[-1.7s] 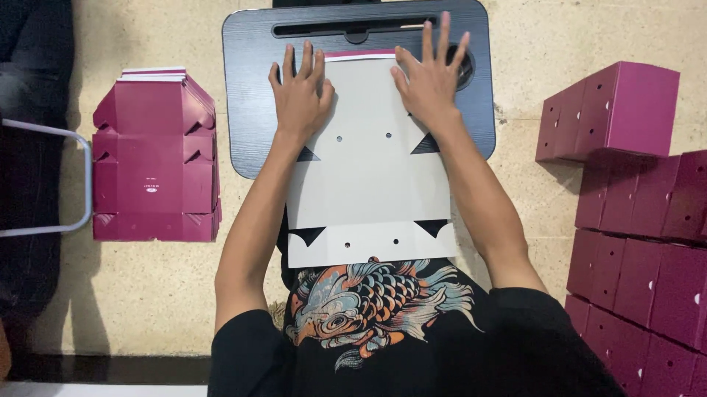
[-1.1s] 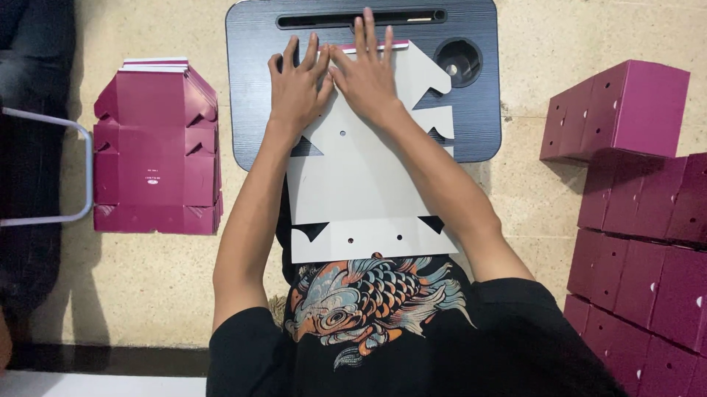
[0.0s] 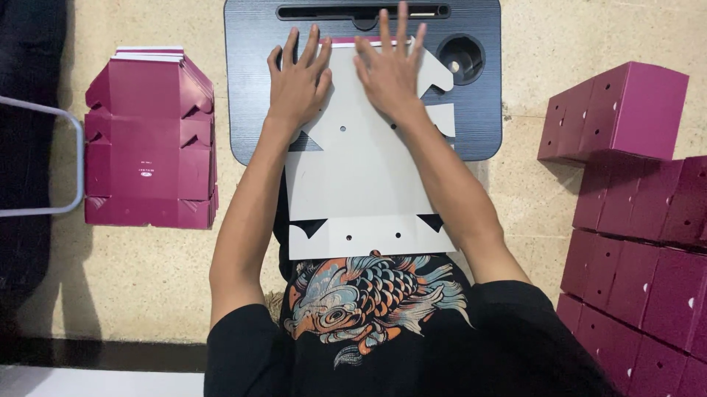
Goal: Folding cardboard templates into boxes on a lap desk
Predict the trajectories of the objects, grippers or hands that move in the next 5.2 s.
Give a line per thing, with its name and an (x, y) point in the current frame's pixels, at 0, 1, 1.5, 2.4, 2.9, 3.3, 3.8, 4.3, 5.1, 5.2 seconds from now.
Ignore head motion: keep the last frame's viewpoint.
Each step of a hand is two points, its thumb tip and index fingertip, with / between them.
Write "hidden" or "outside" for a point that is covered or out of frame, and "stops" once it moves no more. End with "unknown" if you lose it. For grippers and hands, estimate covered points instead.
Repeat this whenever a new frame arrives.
left hand: (327, 71)/(330, 39) (320, 69)/(322, 37) (331, 79)/(341, 61) (398, 112)/(407, 76) (394, 108)/(408, 80) (395, 93)/(399, 76) (388, 89)/(392, 54) (378, 87)/(395, 62) stops
right hand: (353, 58)/(355, 49) (410, 60)/(412, 41) (429, 59)/(431, 54) (429, 64)/(434, 41) (437, 57)/(437, 35) (412, 71)/(410, 58) (403, 77)/(404, 68) (411, 65)/(433, 30) (412, 35)/(451, 10) (412, 36)/(452, 8)

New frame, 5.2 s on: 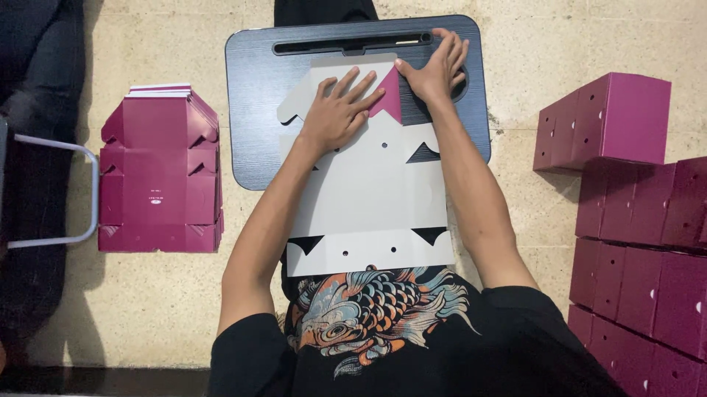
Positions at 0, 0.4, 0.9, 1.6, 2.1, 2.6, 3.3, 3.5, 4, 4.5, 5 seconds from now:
right hand: (398, 62)/(433, 36) (391, 98)/(420, 53) (388, 99)/(423, 58) (396, 62)/(425, 32) (392, 102)/(413, 55) (391, 111)/(422, 47) (395, 64)/(424, 29) (397, 59)/(425, 27) (395, 58)/(425, 26) (395, 64)/(424, 29) (389, 121)/(415, 58)

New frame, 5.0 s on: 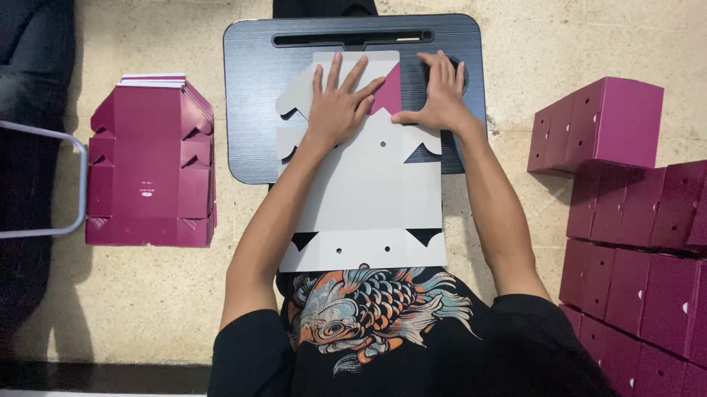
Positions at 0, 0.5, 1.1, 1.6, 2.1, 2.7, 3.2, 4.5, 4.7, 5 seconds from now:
left hand: (373, 98)/(384, 76) (374, 100)/(385, 76) (373, 101)/(385, 77) (373, 100)/(385, 76) (374, 102)/(385, 77) (376, 103)/(375, 70) (367, 100)/(375, 85) (332, 115)/(335, 100) (323, 124)/(336, 109) (326, 121)/(319, 83)
right hand: (390, 118)/(418, 55) (385, 83)/(424, 39) (393, 61)/(422, 29) (384, 126)/(405, 48) (387, 127)/(404, 50) (410, 91)/(418, 63) (394, 105)/(376, 84) (349, 127)/(340, 98) (349, 126)/(343, 108) (352, 127)/(343, 108)

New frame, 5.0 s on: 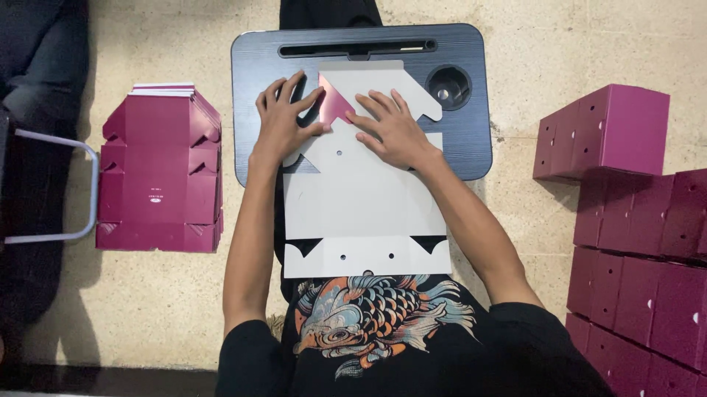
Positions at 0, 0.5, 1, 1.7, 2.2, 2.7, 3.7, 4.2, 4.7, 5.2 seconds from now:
left hand: (331, 128)/(325, 91) (330, 127)/(290, 35) (321, 86)/(297, 20) (317, 75)/(295, 34) (326, 126)/(305, 66) (325, 105)/(281, 46) (322, 89)/(298, 43) (322, 114)/(327, 91) (324, 105)/(325, 78) (328, 125)/(329, 84)

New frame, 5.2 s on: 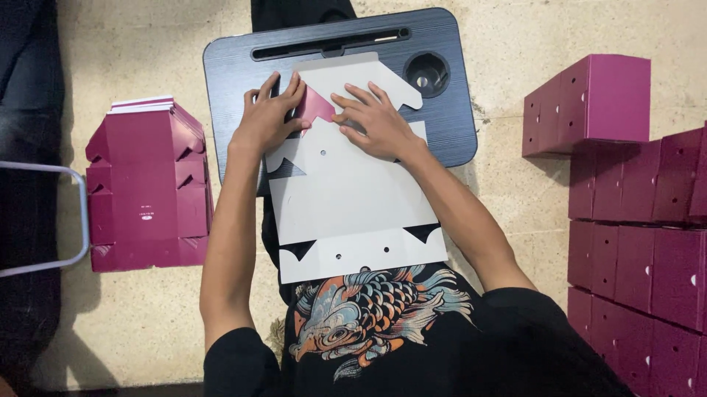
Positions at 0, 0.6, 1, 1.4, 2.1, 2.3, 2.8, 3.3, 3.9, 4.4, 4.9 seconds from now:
left hand: (307, 125)/(304, 84) (304, 112)/(307, 88) (307, 116)/(310, 88) (309, 134)/(312, 87) (327, 137)/(304, 118) (319, 121)/(292, 97) (291, 112)/(280, 96) (280, 121)/(293, 108) (300, 139)/(315, 137) (363, 165)/(375, 146) (366, 173)/(376, 151)
right hand: (341, 130)/(335, 121) (339, 129)/(338, 124) (338, 129)/(338, 124) (344, 122)/(340, 117) (360, 100)/(381, 65) (363, 99)/(382, 66) (393, 78)/(399, 60) (407, 94)/(405, 90) (402, 128)/(393, 137) (403, 134)/(390, 137) (376, 98)/(375, 92)

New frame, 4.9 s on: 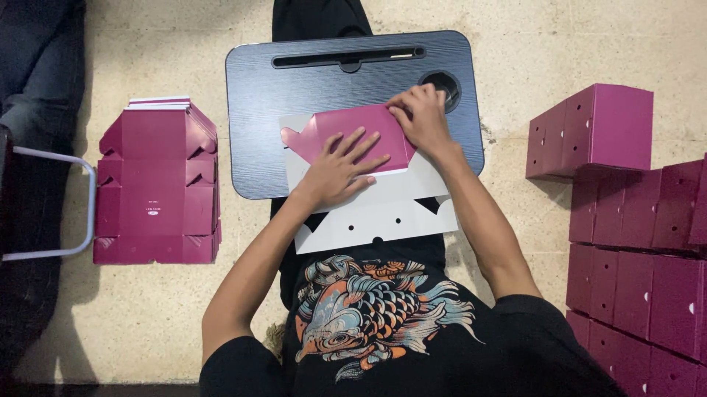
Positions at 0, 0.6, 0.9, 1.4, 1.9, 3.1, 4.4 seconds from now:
left hand: (375, 181)/(387, 161) (375, 188)/(389, 156) (375, 196)/(388, 158) (376, 197)/(385, 158) (377, 195)/(387, 156) (373, 196)/(378, 159) (367, 194)/(383, 160)
right hand: (389, 110)/(388, 105) (381, 105)/(387, 63) (368, 108)/(366, 63) (321, 112)/(325, 77) (336, 112)/(335, 75) (309, 111)/(320, 63) (314, 112)/(324, 63)

